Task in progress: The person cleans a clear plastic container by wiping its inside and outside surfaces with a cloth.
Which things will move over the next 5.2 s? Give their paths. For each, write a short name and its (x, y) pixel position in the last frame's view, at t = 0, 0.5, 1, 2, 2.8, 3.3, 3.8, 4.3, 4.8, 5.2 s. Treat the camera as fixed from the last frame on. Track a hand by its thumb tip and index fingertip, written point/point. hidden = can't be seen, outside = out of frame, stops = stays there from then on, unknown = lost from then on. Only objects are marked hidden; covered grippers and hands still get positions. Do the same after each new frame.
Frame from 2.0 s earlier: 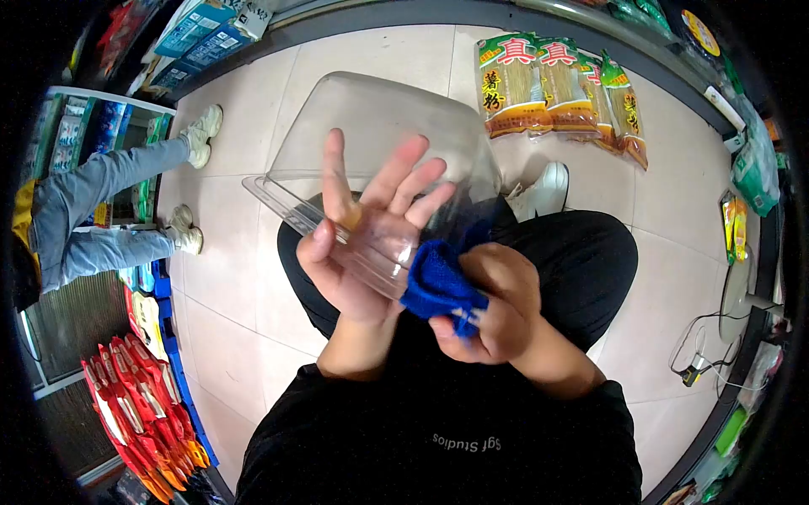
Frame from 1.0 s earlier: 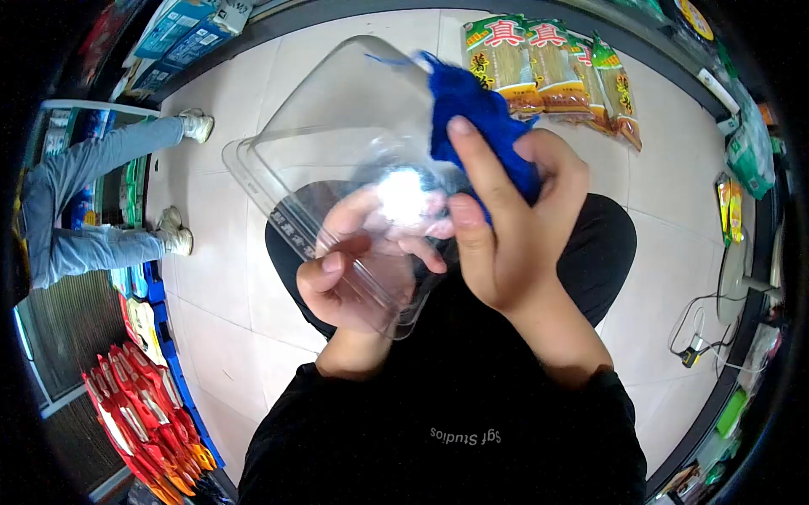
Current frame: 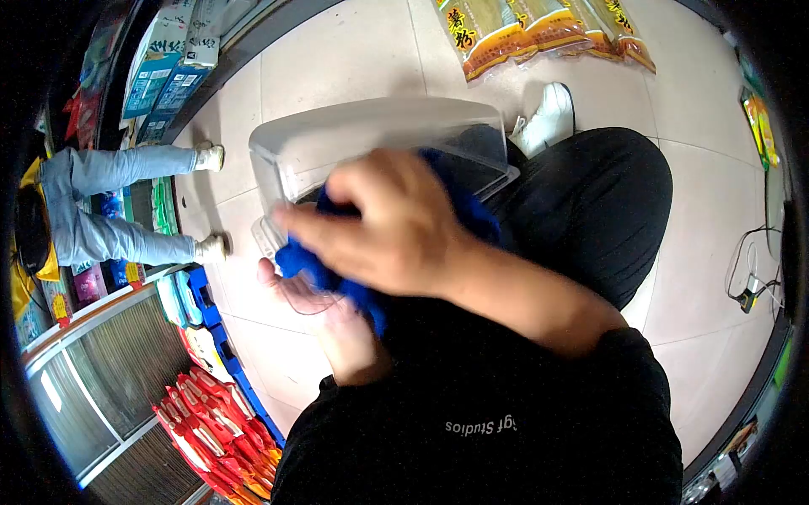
clear plastic container: (377, 177) (369, 197) (364, 212) (352, 227) (359, 245) (352, 240) (358, 212) (357, 238) (351, 226) (308, 224)
blue cloth: (348, 252) (381, 143) (372, 131) (415, 193) (350, 173) (363, 224) (324, 258) (326, 171) (317, 295) (408, 253)
left hand: (252, 275)/(290, 214) (270, 286)/(294, 203) (269, 289)/(284, 227) (296, 309)/(299, 302) (310, 302)/(308, 299) (310, 307)/(307, 306) (322, 312)/(323, 303) (325, 307)/(329, 307) (332, 309)/(332, 295) (301, 280)/(303, 267)
right hand: (324, 234)/(288, 217) (295, 202)/(283, 138) (285, 219)/(288, 166) (401, 189)/(407, 157) (314, 147)/(333, 156) (348, 257)/(369, 186) (325, 329)/(284, 313) (322, 194)/(321, 156) (334, 321)/(355, 312) (397, 270)/(397, 225)

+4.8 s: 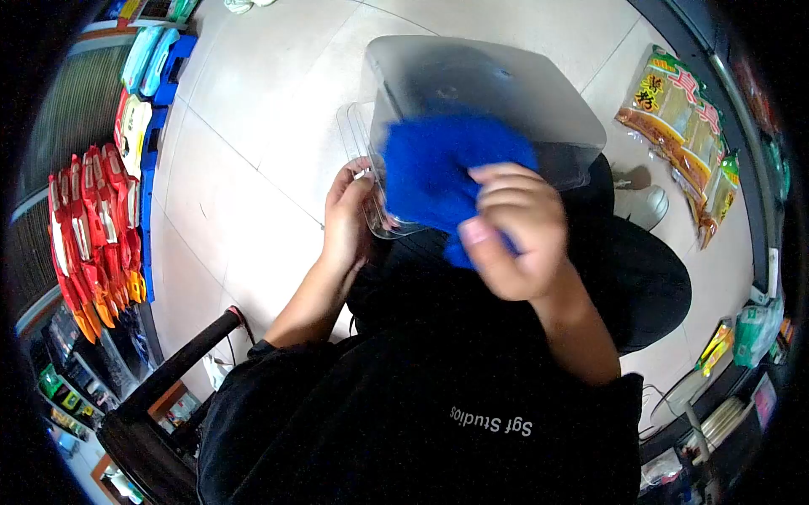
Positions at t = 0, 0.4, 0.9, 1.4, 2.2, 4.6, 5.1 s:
clear plastic container: (468, 120) (488, 89) (729, 94) (561, 202) (520, 234) (517, 252) (515, 250)
blue cloth: (449, 170) (537, 208) (707, 207) (618, 284) (642, 172) (529, 239) (512, 231)
left hand: (365, 177)/(372, 161) (427, 131)/(433, 119) unknown
right hand: (459, 222)/(477, 227) (506, 209)/(558, 182) (733, 205)/(725, 196) (626, 239)/(621, 253) (668, 182)/(666, 155) (513, 284)/(526, 273) unknown

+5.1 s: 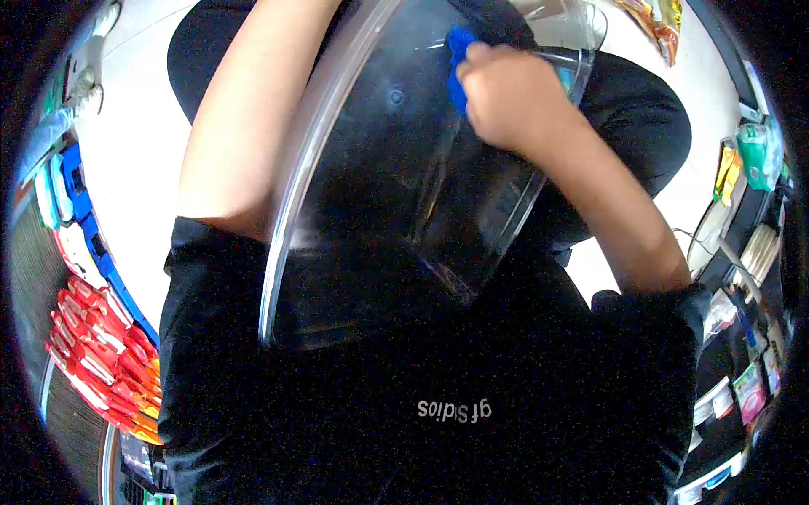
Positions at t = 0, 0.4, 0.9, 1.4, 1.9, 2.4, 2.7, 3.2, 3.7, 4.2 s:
clear plastic container: (415, 142) (409, 142) (400, 142) (392, 156) (392, 154) (394, 162) (396, 162) (407, 143) (413, 109) (404, 102)
blue cloth: (401, 122) (369, 126) (322, 133) (347, 65) (347, 94) (359, 61) (368, 76) (443, 31) outside outside

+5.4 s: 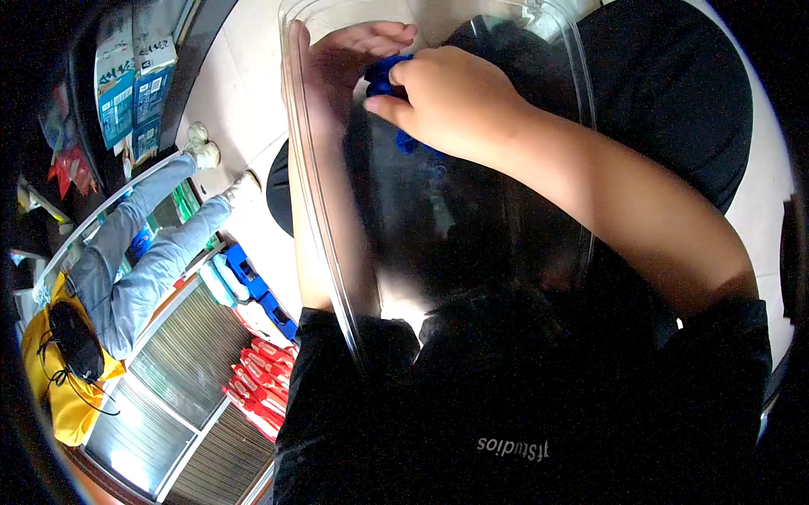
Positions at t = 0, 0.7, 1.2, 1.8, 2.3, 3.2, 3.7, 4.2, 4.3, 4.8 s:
clear plastic container: (445, 183) (445, 152) (447, 148) (452, 158) (448, 153) (443, 145) (451, 151) (468, 149) (463, 150) (456, 157)
blue cloth: (389, 86) (331, 66) (342, 81) (392, 31) (291, 37) (324, 48) (398, 52) (348, 26) (310, 39) (352, 93)
left hand: (285, 33)/(403, 47) (297, 26)/(339, 16) (319, 24)/(359, 20) (320, 25)/(383, 33) (309, 27)/(356, 22) (312, 16)/(355, 11) (309, 21)/(368, 25) (311, 19)/(372, 12) (305, 20)/(370, 11) (291, 25)/(379, 20)
right hand: (404, 115)/(415, 95) (312, 33)/(333, 29) (307, 19)/(325, 32) (387, 16)/outside (314, 52)/(308, 42) (327, 31)/(293, 23) (409, 5)/outside outside (300, 19)/(289, 4) (334, 169)/(332, 154)

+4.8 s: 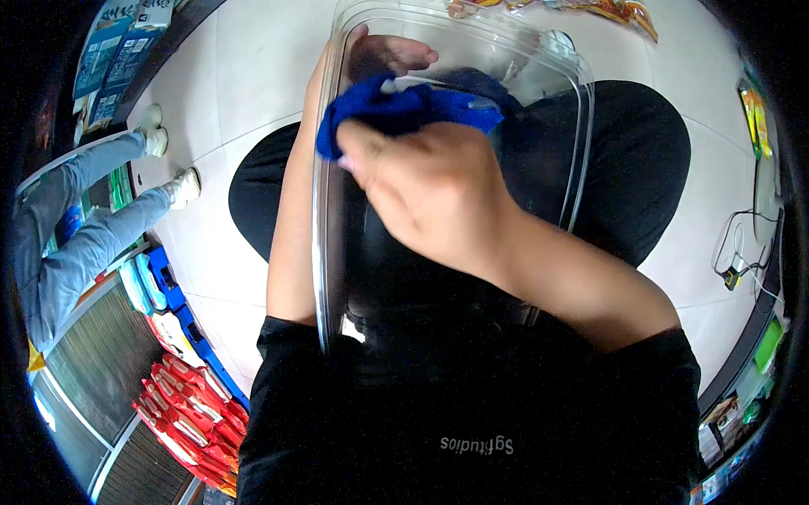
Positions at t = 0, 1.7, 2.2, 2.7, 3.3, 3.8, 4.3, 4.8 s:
clear plastic container: (449, 189) hidden hidden (456, 242) (455, 200) (464, 177) (467, 186) (465, 180)
blue cloth: (398, 111) hidden hidden (484, 283) (500, 170) (516, 86) (515, 65) (359, 50)

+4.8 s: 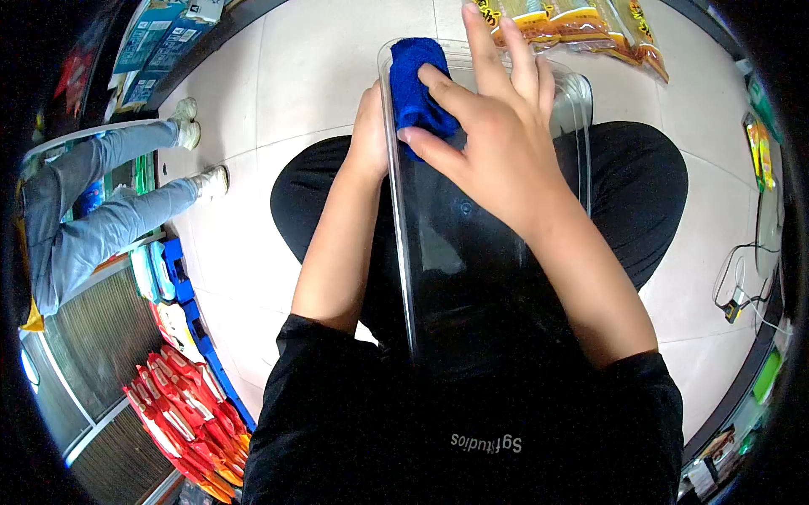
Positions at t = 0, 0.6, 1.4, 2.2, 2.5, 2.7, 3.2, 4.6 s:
blue cloth: (420, 91) (474, 209) (489, 69) (433, 102) (424, 106) (421, 111) (454, 89) (579, 44)
left hand: (389, 68)/(431, 81) (408, 65)/(450, 92) (395, 56)/(446, 80) (393, 68)/(431, 78) (386, 68)/(435, 88) (386, 68)/(433, 87) (385, 65)/(439, 80) (388, 61)/(449, 80)
right hand: (424, 127)/(436, 73) (479, 223)/(463, 188) (480, 63)/(486, 34) (449, 124)/(435, 77) (440, 114)/(420, 72) (440, 120)/(408, 80) (485, 110)/(450, 65) (629, 21)/(611, 8)

